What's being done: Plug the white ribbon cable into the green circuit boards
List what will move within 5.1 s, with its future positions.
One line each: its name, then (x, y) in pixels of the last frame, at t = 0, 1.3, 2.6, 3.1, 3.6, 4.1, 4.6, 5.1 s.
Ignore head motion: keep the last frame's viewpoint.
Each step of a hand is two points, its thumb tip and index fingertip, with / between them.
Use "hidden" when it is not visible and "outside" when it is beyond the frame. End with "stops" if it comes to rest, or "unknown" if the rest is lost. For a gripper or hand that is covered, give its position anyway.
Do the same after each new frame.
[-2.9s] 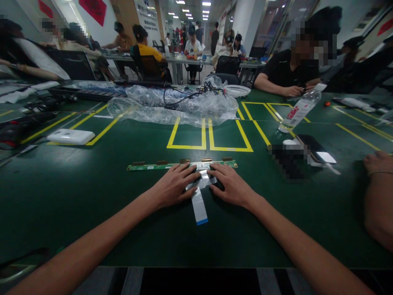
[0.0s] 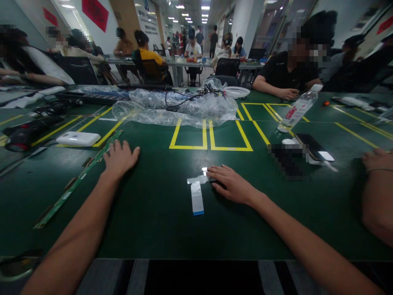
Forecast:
long green circuit board: (86, 172) (187, 163) (186, 163) (177, 164) (135, 167) (91, 170) stops
white ribbon cable with blue tip: (196, 195) (191, 197) (190, 195) (189, 192) (192, 191) (196, 189) (199, 193) (201, 195)
left hand: (144, 145)/(130, 143) (203, 187)/(204, 169) (198, 180)/(201, 171) (193, 176)/(200, 166) unknown

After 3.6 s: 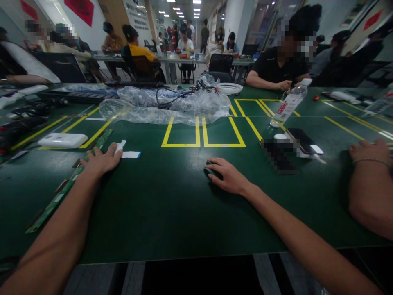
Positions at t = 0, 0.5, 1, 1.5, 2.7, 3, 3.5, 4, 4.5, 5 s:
long green circuit board: (123, 168) (75, 173) (75, 173) (74, 173) (171, 162) (171, 164) (167, 167) (171, 166) stops
white ribbon cable with blue tip: (185, 189) (189, 188) (192, 191) (193, 194) (196, 198) (193, 201) (193, 195) (190, 201) stops
right hand: (210, 176)/(203, 167) (208, 177)/(199, 168) (208, 181)/(200, 174) (207, 182)/(199, 169) (201, 189)/(196, 169) (201, 190)/(196, 170) (201, 186)/(198, 166) (204, 185)/(198, 167) (206, 185)/(198, 170) (208, 180)/(202, 173)

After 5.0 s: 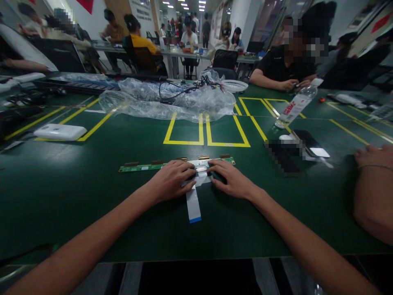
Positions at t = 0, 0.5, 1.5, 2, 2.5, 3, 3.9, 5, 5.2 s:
long green circuit board: (177, 165) (178, 164) (93, 157) (73, 165) (67, 166) (67, 166) (150, 157) (180, 163) (180, 163)
white ribbon cable with blue tip: (193, 201) (189, 199) (127, 159) (121, 154) (149, 171) (190, 195) (192, 195) (190, 200) (190, 199)
left hand: (195, 182)/(197, 172) (194, 181)/(198, 171) (126, 149)/(126, 141) (117, 146)/(109, 141) unknown
right hand: (213, 180)/(207, 172) (212, 180)/(205, 171) (216, 174)/(208, 167) (216, 175)/(209, 168) (216, 175)/(208, 168) (209, 187)/(199, 171) (210, 187)/(201, 172) (213, 183)/(205, 169) (215, 183)/(206, 171)

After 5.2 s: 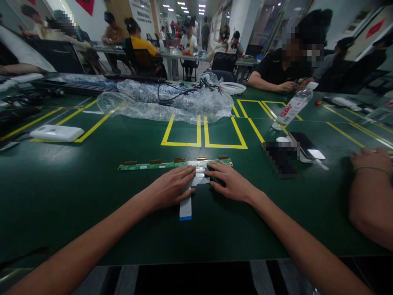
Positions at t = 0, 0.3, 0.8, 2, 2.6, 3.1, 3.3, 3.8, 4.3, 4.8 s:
long green circuit board: (176, 165) (176, 165) (176, 165) (47, 174) (48, 175) (83, 168) (148, 159) (170, 164) (173, 164) (174, 164)
white ribbon cable with blue tip: (186, 202) (190, 202) (184, 197) (113, 154) (192, 194) (193, 194) (193, 195) (195, 199) (188, 204) (186, 203)
left hand: (194, 191)/(198, 172) (192, 187)/(197, 175) (190, 181)/(195, 173) (118, 146)/(121, 143) (164, 156)/(161, 148) (142, 152)/(129, 149) (174, 171)/(170, 155) (192, 187)/(195, 167) (198, 187)/(200, 169) (195, 187)/(200, 171)
right hand: (211, 185)/(203, 173) (211, 184)/(203, 172) (209, 182)/(203, 171) (213, 178)/(206, 165) (207, 187)/(195, 175) (208, 185)/(199, 170) (208, 184)/(199, 171) (203, 187)/(197, 170) (206, 185)/(198, 170) (210, 183)/(201, 173)

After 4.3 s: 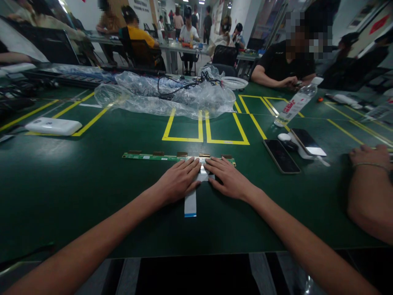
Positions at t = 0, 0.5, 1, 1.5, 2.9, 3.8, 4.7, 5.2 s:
long green circuit board: (178, 158) (179, 159) (179, 159) (180, 158) (180, 158) (180, 159) (180, 159) (148, 154)
white ribbon cable with blue tip: (191, 198) (189, 198) (188, 196) (196, 201) (183, 196) (184, 196) (183, 194) (172, 173)
left hand: (201, 182)/(203, 164) (198, 182)/(202, 166) (196, 180)/(200, 169) (194, 179)/(198, 171) (194, 178)/(197, 168) (191, 177)/(196, 169) (188, 177)/(196, 167) (173, 157)/(177, 149)
right hand: (209, 180)/(201, 165) (213, 178)/(204, 168) (215, 176)/(205, 169) (213, 178)/(204, 168) (212, 177)/(204, 169) (211, 178)/(203, 167) (212, 176)/(203, 168) (216, 173)/(207, 164)

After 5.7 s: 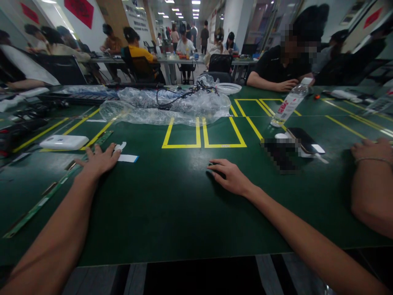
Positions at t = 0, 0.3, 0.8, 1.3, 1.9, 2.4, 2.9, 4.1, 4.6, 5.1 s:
long green circuit board: (98, 171) (64, 177) (64, 177) (160, 161) (177, 167) (177, 167) (177, 167) hidden (70, 174) (73, 173)
white ribbon cable with blue tip: (178, 185) (182, 189) (195, 200) (197, 201) (187, 203) (188, 203) (186, 202) hidden (196, 196) (197, 196)
right hand: (213, 174)/(205, 168) (209, 179)/(200, 166) (206, 188)/(197, 172) (207, 187)/(199, 174) (205, 193)/(197, 174) (209, 189)/(201, 173) (207, 188)/(201, 173) (212, 178)/(206, 168) (207, 185)/(198, 168) (207, 189)/(201, 174)

